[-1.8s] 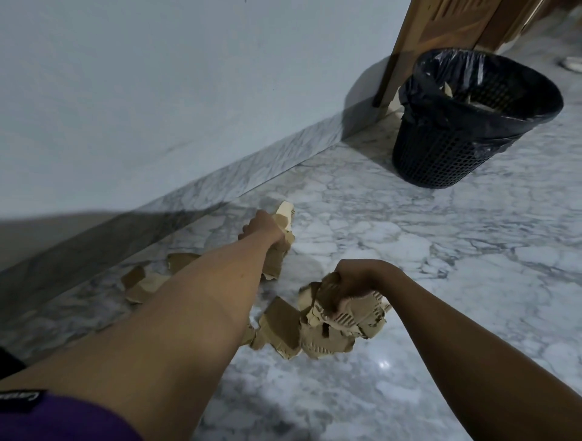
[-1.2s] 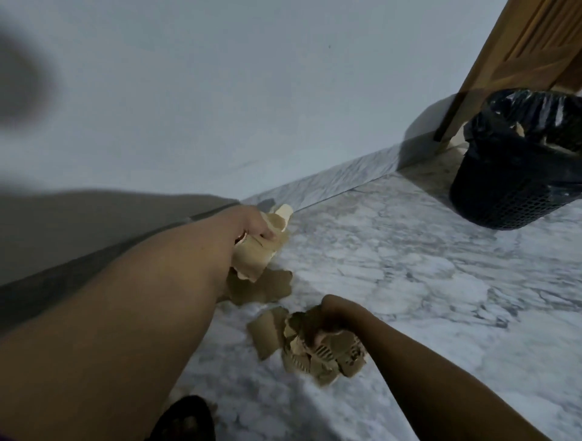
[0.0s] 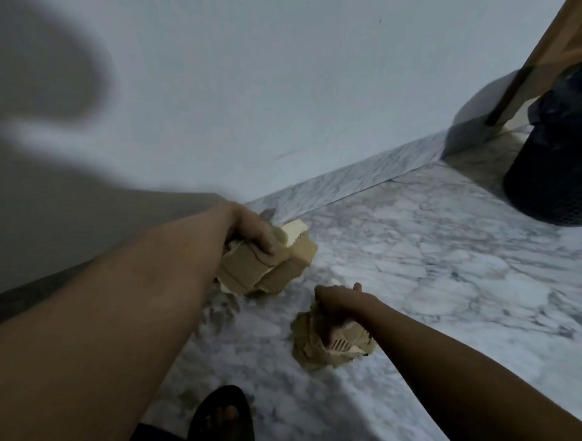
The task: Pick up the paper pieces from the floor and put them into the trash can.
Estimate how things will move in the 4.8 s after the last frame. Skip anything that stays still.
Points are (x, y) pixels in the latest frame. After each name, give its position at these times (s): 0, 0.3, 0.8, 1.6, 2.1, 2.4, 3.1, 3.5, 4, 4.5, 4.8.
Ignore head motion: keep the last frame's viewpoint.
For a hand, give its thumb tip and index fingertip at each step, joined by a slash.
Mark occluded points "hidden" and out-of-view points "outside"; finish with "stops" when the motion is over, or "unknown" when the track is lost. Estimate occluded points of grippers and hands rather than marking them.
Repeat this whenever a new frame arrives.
bunch of torn cardboard with a pale tip: (266, 261) (263, 294) (273, 302) (238, 256) (264, 229) (289, 230) (341, 276) (393, 240) outside outside outside
bunch of torn corrugated cardboard: (338, 336) (343, 336) (343, 328) (260, 314) (244, 318) (317, 290) (410, 300) (446, 256) outside outside outside
left hand: (279, 260)/(267, 254) (259, 300)/(259, 269) (278, 311)/(275, 279) (238, 259)/(227, 248) (265, 231)/(254, 207) (287, 236)/(275, 219) (359, 262)/(340, 250) (398, 217)/(383, 214) outside outside outside
right hand: (319, 329)/(321, 299) (326, 346)/(330, 320) (322, 335)/(325, 317) (248, 311)/(253, 293) (228, 314)/(232, 277) (303, 284)/(316, 268) (410, 287)/(430, 280) (452, 241)/(468, 251) outside outside outside

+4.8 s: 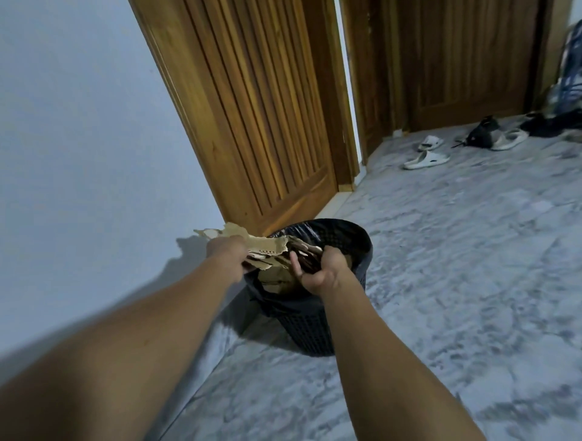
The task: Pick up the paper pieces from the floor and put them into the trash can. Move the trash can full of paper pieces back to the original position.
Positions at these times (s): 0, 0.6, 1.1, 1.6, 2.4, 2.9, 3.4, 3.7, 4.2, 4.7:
black mesh trash can with liner: (309, 286) (309, 286) (309, 286) (309, 286) (313, 282) (318, 276) (328, 262) (324, 257) (290, 214) outside
bunch of torn cardboard with a pale tip: (253, 247) (289, 257) (289, 270) (289, 275) (293, 265) (295, 260) (302, 249) (295, 245) (244, 190) outside
bunch of torn corrugated cardboard: (305, 255) (320, 252) (322, 267) (312, 255) (329, 262) (331, 254) (334, 244) (329, 241) (298, 191) outside
left hand: (248, 242)/(239, 240) (297, 253)/(293, 248) (292, 251)/(293, 238) (287, 270)/(282, 279) (277, 269)/(279, 265) (272, 268)/(269, 257) (282, 262)/(284, 247) (284, 266)/(284, 248) (227, 233)/(223, 212) outside
right hand: (320, 244)/(302, 248) (322, 250)/(321, 256) (321, 255)/(326, 261) (308, 229)/(309, 238) (350, 253)/(378, 237) (329, 275)/(344, 264) (330, 267)/(357, 245) (332, 268)/(365, 242) (296, 220)/(352, 175) outside

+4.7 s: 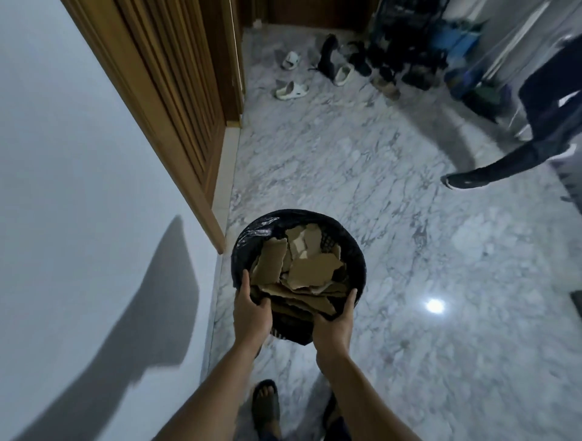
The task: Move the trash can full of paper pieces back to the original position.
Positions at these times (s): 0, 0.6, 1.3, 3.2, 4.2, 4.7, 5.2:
black mesh trash can with liner: (299, 273) (399, 300) (568, 256) (533, 2) (502, 94) (495, 108) (509, 106)
bunch of torn cardboard with a pale tip: (270, 262) (383, 281) outside outside (510, 73) (503, 88) (513, 86)
bunch of torn corrugated cardboard: (314, 268) (434, 303) outside outside (515, 84) (507, 100) (517, 99)
left hand: (266, 298)/(246, 266) (357, 310)/(352, 271) (558, 244)/(547, 214) outside (496, 72)/(501, 67) (482, 90)/(491, 79) (491, 92)/(499, 80)
right hand: (317, 316)/(355, 287) (444, 363)/(486, 339) outside outside (507, 84)/(520, 91) (488, 98)/(508, 109) (499, 96)/(521, 107)

